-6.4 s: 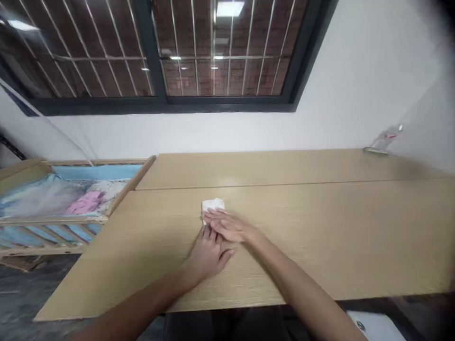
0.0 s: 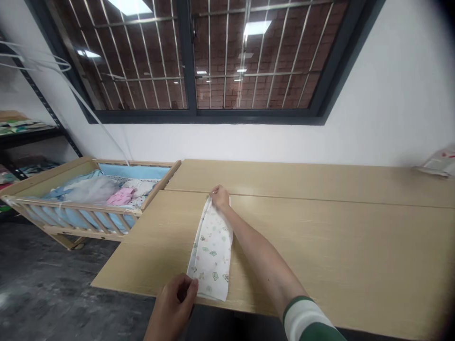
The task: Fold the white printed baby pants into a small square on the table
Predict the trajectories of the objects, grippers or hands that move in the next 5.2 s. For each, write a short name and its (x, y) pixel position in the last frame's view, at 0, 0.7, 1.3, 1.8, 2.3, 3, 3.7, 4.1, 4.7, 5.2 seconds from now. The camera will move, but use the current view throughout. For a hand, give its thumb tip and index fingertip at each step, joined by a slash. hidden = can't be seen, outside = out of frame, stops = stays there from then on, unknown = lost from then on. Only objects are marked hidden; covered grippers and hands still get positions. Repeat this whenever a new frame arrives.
white printed baby pants: (213, 246) (214, 242) (214, 242) (214, 242) (214, 242) (245, 251) (240, 238) (234, 237) stops
left hand: (199, 277)/(191, 298) (211, 310)/(206, 285) (213, 318)/(212, 291) (235, 318)/(227, 294) (212, 307)/(226, 300) (227, 259)/(225, 259) (236, 233)/(232, 223) (251, 291)/(237, 269) (247, 283)/(239, 258) (216, 257)/(220, 258)
right hand: (212, 194)/(213, 190) (184, 266)/(171, 245) (203, 221)/(199, 210) (214, 208)/(211, 198) (235, 291)/(228, 273) (257, 262)/(251, 261) (240, 214)/(238, 203) (214, 273)/(199, 255) (228, 226)/(220, 213) (248, 272)/(241, 249)

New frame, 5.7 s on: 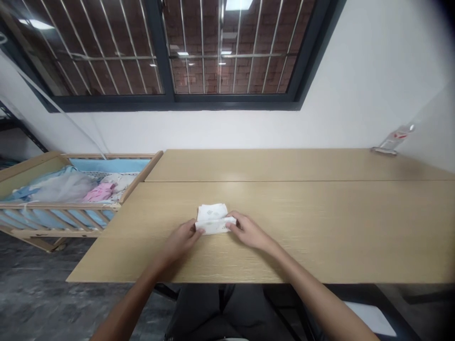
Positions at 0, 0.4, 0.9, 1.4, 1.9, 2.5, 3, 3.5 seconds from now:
white printed baby pants: (213, 220) (214, 213) (214, 213) (214, 213) (213, 208) (216, 218) stops
left hand: (203, 228)/(202, 229) (200, 210)/(198, 214) (221, 221)/(212, 201) (213, 233)/(207, 208) (202, 211)/(205, 207) (207, 226)/(205, 220) (232, 249)/(226, 230) (231, 247)/(221, 228)
right hand: (227, 222)/(224, 220) (223, 205)/(226, 197) (213, 223)/(205, 205) (220, 224)/(220, 201) (225, 206)/(223, 193) (216, 200)/(216, 195) (208, 237)/(196, 225) (215, 210)/(209, 200)

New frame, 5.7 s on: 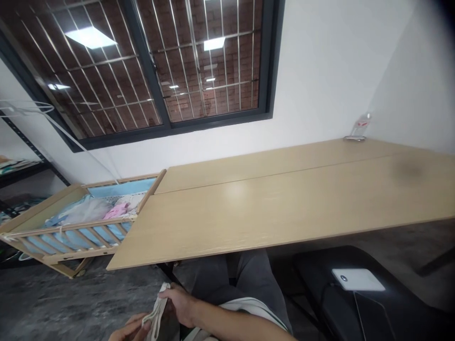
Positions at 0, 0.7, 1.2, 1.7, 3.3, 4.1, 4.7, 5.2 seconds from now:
white printed baby pants: (158, 313) (130, 306) (192, 229) (216, 231) (216, 215) (215, 215) (202, 216) (199, 223)
right hand: (156, 296)/(160, 296) (172, 269)/(171, 265) (221, 190)/(214, 185) (230, 197)/(226, 197) (226, 181)/(225, 183) (225, 184)/(225, 183) (205, 178)/(207, 176) (193, 189)/(192, 187)

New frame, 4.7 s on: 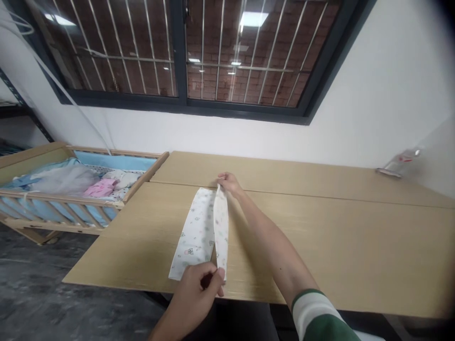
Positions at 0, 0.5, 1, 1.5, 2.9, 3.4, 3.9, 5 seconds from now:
white printed baby pants: (206, 234) (199, 237) (198, 234) (198, 234) (198, 234) (222, 251) (228, 237) (226, 231)
left hand: (224, 266)/(220, 292) (175, 271)/(168, 290) (192, 292)/(190, 264) (202, 301)/(199, 273) (204, 293)/(217, 284) (199, 310)/(220, 302) (212, 232)/(220, 228) (232, 269)/(225, 249)
right hand: (217, 180)/(219, 177) (198, 189)/(198, 186) (180, 212)/(176, 203) (184, 246)/(176, 230) (221, 246)/(218, 245) (240, 305)/(223, 300) (240, 229)/(237, 227) (216, 236)/(207, 223)

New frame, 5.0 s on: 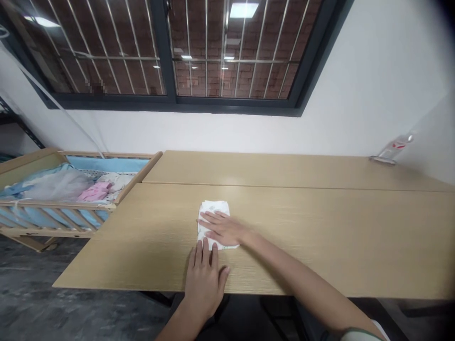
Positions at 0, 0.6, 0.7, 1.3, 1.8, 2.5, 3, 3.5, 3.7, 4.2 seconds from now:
white printed baby pants: (216, 225) (216, 225) (216, 225) (219, 215) (219, 210) (214, 205) (214, 205) (217, 207) stops
left hand: (223, 264)/(216, 245) (207, 259)/(214, 244) (205, 254)/(212, 246) (206, 220)/(206, 224) (210, 212)/(207, 214) (217, 209)/(210, 191) (220, 216)/(212, 198) (218, 221)/(215, 204) (213, 216)/(215, 205) (210, 203)/(209, 205)
right hand: (206, 233)/(198, 220) (213, 215)/(207, 203) (216, 212)/(211, 202) (230, 240)/(219, 225) (226, 206)/(225, 203) (216, 208)/(213, 193) (220, 209)/(221, 195) (223, 218)/(218, 200) (228, 215)/(219, 199) (227, 200)/(230, 192)

